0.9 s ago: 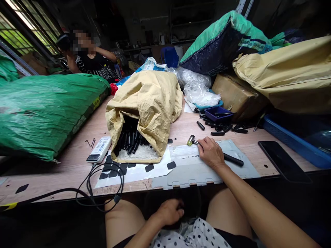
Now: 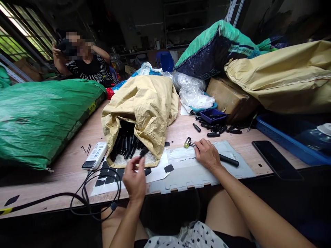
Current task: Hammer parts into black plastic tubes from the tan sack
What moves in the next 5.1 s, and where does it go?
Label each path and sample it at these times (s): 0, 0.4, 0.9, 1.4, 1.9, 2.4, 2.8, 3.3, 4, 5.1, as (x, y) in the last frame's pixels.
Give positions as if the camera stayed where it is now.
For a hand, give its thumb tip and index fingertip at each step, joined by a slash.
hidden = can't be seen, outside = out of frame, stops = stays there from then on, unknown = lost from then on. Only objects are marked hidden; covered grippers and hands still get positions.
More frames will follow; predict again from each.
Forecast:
small hammer with yellow face and black handle: (213, 153) (213, 153) (215, 152) (207, 166) (212, 167) (212, 150) (213, 149) (213, 150) (213, 149) (208, 157)
black plastic tube: (142, 155) (178, 155) (179, 154) (178, 156) (178, 157) (178, 157) (209, 233) hidden hidden hidden
black plastic tube: hidden (144, 151) (144, 151) (144, 151) (144, 151) (144, 151) (144, 151) (144, 151) (143, 152) (181, 156)
left hand: (145, 156)/(143, 155) (179, 156)/(178, 153) (181, 157)/(180, 154) (179, 158)/(180, 155) (179, 158)/(180, 155) (180, 159)/(178, 155) (205, 241)/(204, 225) (183, 215)/(182, 204) (145, 151)/(143, 152) (182, 158)/(180, 155)
right hand: (196, 147)/(194, 145) (196, 147)/(194, 145) (198, 143)/(194, 139) (191, 157)/(183, 151) (196, 157)/(188, 151) (196, 144)/(193, 141) (196, 144)/(194, 142) (196, 144)/(194, 142) (196, 144)/(194, 141) (194, 147)/(188, 142)

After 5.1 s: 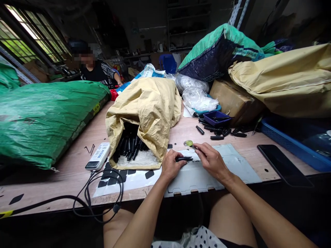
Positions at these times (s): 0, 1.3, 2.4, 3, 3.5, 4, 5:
small hammer with yellow face and black handle: (213, 161) (218, 154) (218, 154) (218, 154) (217, 154) (218, 154) (215, 158)
black plastic tube: (184, 159) (183, 159) (177, 207) hidden hidden hidden hidden
black plastic tube: hidden hidden hidden (151, 149) (148, 150) (172, 166) (183, 158)
left hand: (185, 161)/(183, 158) (183, 162)/(182, 158) (182, 211)/(184, 202) (155, 151)/(155, 151) (153, 151)/(151, 150) (168, 170)/(166, 167) (182, 160)/(183, 157)
right hand: (198, 150)/(192, 144) (201, 147)/(197, 144) (200, 147)/(198, 144) (200, 147)/(198, 144) (200, 147)/(198, 144) (200, 147)/(198, 145) (200, 148)/(193, 140)

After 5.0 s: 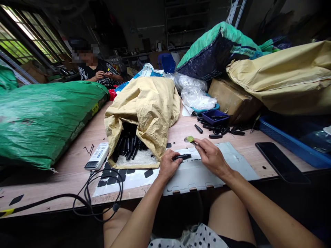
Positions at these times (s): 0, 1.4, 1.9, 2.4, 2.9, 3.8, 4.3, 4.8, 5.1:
small hammer with yellow face and black handle: (214, 156) (215, 150) (214, 150) (214, 149) (215, 150) (214, 150) (215, 149) (213, 163) (209, 168)
black plastic tube: (182, 157) (182, 156) (182, 155) (195, 228) hidden hidden hidden hidden hidden
black plastic tube: hidden hidden hidden hidden hidden (139, 155) (182, 156) stops
left hand: (181, 159)/(181, 156) (182, 158)/(181, 156) (181, 156)/(181, 156) (192, 231)/(194, 225) unknown
right hand: (198, 146)/(191, 139) (197, 145)/(195, 141) (197, 145)/(195, 143) (197, 145)/(195, 142) (198, 145)/(195, 142) (197, 145)/(195, 142) (197, 145)/(195, 142) (194, 151)/(188, 147) (192, 157)/(184, 153)

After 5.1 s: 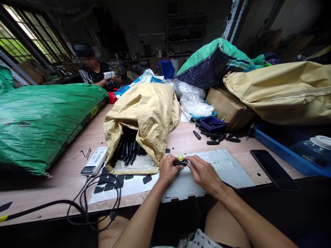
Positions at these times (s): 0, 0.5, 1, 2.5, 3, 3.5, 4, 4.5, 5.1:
small hammer with yellow face and black handle: (207, 175) (214, 172) (210, 157) stops
black plastic tube: (179, 163) (181, 164) (180, 163) (179, 164) (178, 163) (184, 242) hidden hidden hidden
black plastic tube: hidden hidden hidden hidden hidden hidden hidden (135, 147) (162, 159)
left hand: (182, 166)/(181, 163) (181, 166)/(181, 163) (182, 166)/(181, 162) (182, 165)/(179, 165) (182, 163)/(179, 164) outside/(185, 244) (185, 213)/(182, 207) (141, 146)/(138, 145) (163, 162)/(160, 159)
right hand: (190, 164)/(183, 159) (197, 161)/(190, 156) (193, 152)/(190, 149) stops

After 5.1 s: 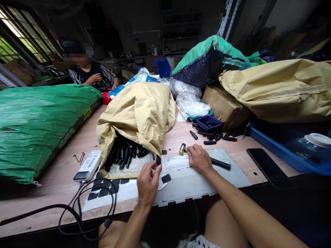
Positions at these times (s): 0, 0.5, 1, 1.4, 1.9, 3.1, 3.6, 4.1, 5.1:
small hammer with yellow face and black handle: (206, 158) (206, 158) (206, 158) (207, 169) (204, 175) (207, 157) stops
black plastic tube: (158, 163) (148, 169) (176, 164) (179, 165) (176, 165) (177, 165) outside hidden hidden
left hand: (159, 166)/(156, 162) (153, 170)/(148, 168) (176, 165)/(176, 161) (179, 167)/(177, 164) (176, 167)/(177, 165) (178, 168)/(176, 164) (198, 241)/(199, 233) unknown
right hand: (189, 153)/(188, 150) (189, 153)/(188, 150) (190, 153)/(187, 150) (190, 158)/(183, 152) (187, 168)/(179, 161) (191, 150)/(188, 147) stops

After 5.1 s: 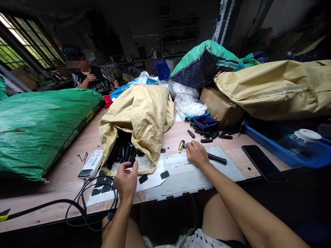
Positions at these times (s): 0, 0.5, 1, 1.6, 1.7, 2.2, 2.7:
small hammer with yellow face and black handle: (204, 154) (204, 153) (207, 157) (203, 178) (203, 175) (207, 164) (203, 159)
black plastic tube: (132, 162) (175, 167) stops
left hand: (138, 162)/(134, 165) (177, 169)/(176, 165) stops
right hand: (188, 149)/(186, 146) (188, 149)/(187, 146) (191, 148)/(186, 143) (184, 168)/(177, 163) (186, 167)/(179, 161) (191, 155)/(186, 150) (188, 153)/(185, 150)

